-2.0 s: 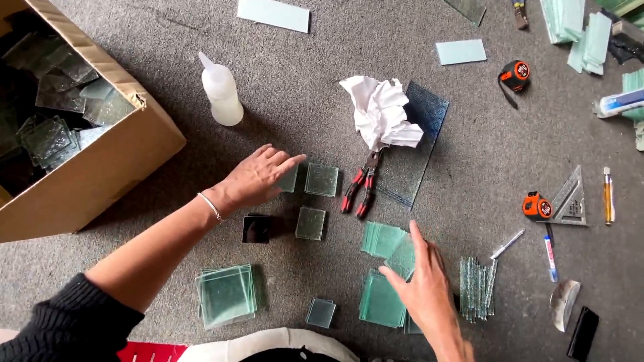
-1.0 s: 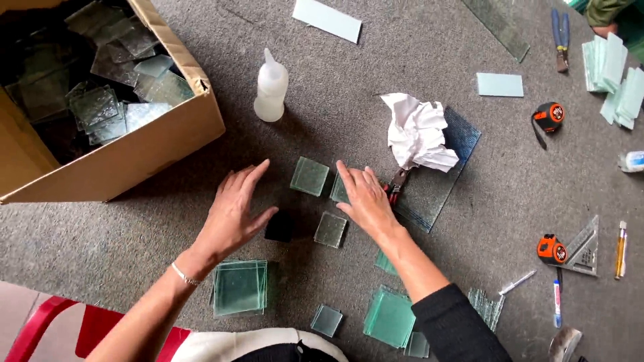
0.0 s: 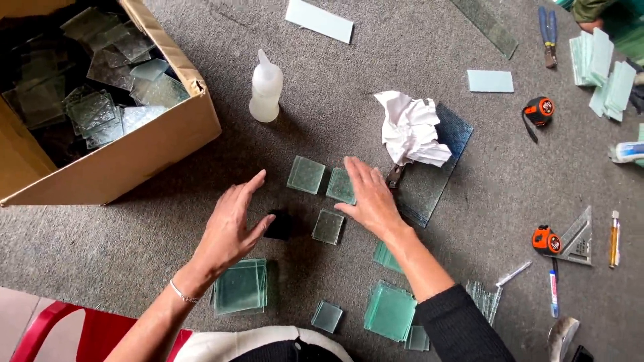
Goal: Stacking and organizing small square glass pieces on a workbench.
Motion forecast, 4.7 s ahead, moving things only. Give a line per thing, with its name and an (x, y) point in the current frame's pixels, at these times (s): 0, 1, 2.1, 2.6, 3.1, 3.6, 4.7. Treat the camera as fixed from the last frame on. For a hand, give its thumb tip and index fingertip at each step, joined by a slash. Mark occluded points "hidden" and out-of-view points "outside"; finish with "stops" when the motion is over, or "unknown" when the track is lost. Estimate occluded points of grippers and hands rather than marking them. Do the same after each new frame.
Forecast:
thin stack of small green glass squares: (387, 255) (396, 254) (345, 188) stops
left hand: (271, 217)/(262, 171) (388, 258)/(379, 236) (324, 183)/(319, 171) (339, 195)/(332, 168) (339, 193)/(332, 164) (345, 190)/(336, 162) (379, 255)/(371, 235)
right hand: (334, 210)/(344, 159) (413, 276)/(425, 253) (357, 193)/(360, 189) (355, 190)/(359, 182) (364, 198)/(365, 181) (357, 194)/(372, 181) (407, 276)/(418, 253)

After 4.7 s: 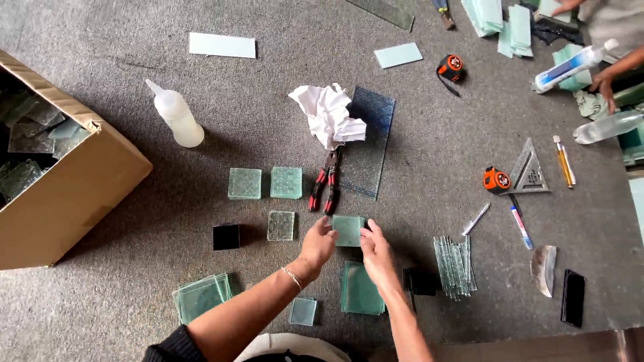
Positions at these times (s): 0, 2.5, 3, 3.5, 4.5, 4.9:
thin stack of small green glass squares: (347, 230) hidden hidden hidden (346, 237) (337, 238)

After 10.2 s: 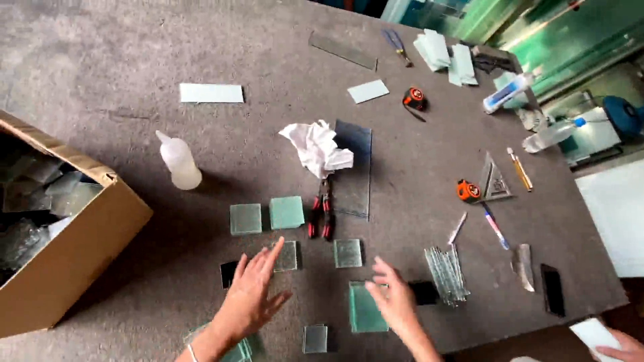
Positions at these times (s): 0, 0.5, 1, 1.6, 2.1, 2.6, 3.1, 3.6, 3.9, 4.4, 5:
small textured glass square: (348, 252) (345, 255) (343, 244) (281, 219) (283, 216) (283, 216) (287, 215) (284, 215) (284, 215) (284, 215) hidden
small clear glass square: hidden hidden hidden (341, 258) (341, 258) (341, 258) (341, 258) (341, 258) (341, 258) (341, 245) (284, 215)
left hand: (290, 297)/(280, 239) (320, 321)/(311, 270) (304, 297)/(290, 250) (270, 229)/(254, 215) (273, 221)/(263, 211) (280, 215)/(264, 213) (279, 199)/(265, 205) (278, 198)/(264, 203) (271, 254)/(260, 244) (269, 281)/(264, 266) (273, 248)/(278, 248)
right hand: (371, 284)/(380, 258) (328, 260)/(362, 238) (329, 251)/(361, 228) (288, 225)/(303, 195) (283, 221)/(308, 201) (290, 215)/(302, 214) (296, 191)/(309, 201) (311, 195)/(313, 197) (345, 271)/(342, 232) (339, 262)/(340, 226) (292, 234)/(281, 198)

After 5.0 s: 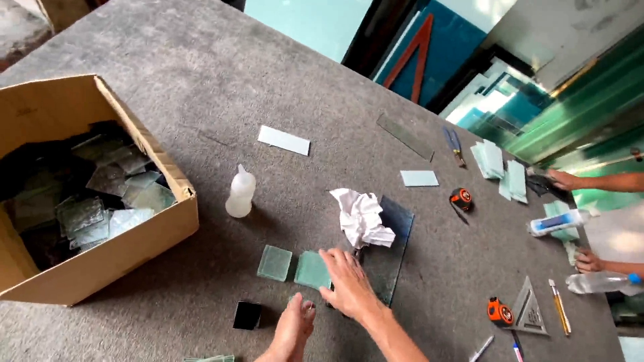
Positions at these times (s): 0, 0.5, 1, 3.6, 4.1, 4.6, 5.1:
left hand: (298, 296)/(300, 297) (298, 279)/(306, 282) (293, 266)/(303, 280) (262, 343)/(260, 329) outside outside outside
right hand: (320, 289)/(322, 250) (314, 240)/(315, 238) (308, 242)/(307, 248) outside outside outside outside/(302, 358)

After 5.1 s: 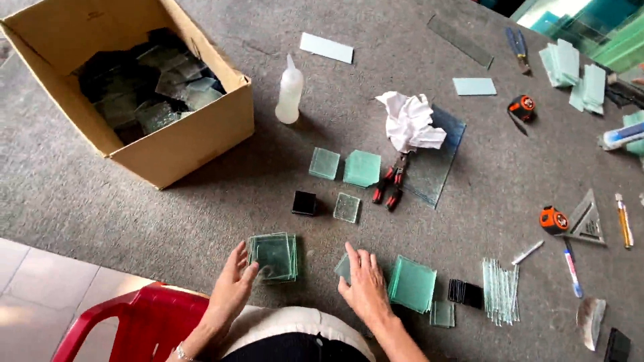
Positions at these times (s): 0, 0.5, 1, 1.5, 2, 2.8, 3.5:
larger clear glass square: (271, 256) (269, 260) (265, 263) (255, 265) (267, 262) (217, 228) (217, 228)
left hand: (254, 263)/(241, 243) (252, 264)/(249, 250) (249, 261)/(248, 252) (242, 265)/(244, 264) (256, 265)/(257, 264) (212, 233)/(198, 213) (247, 258)/(244, 248)
right hand: (344, 279)/(350, 245) (289, 277)/(291, 258) (282, 287)/(278, 268) (296, 283)/(293, 267) (296, 273)/(296, 261) (294, 275)/(294, 261) (287, 281)/(286, 263)

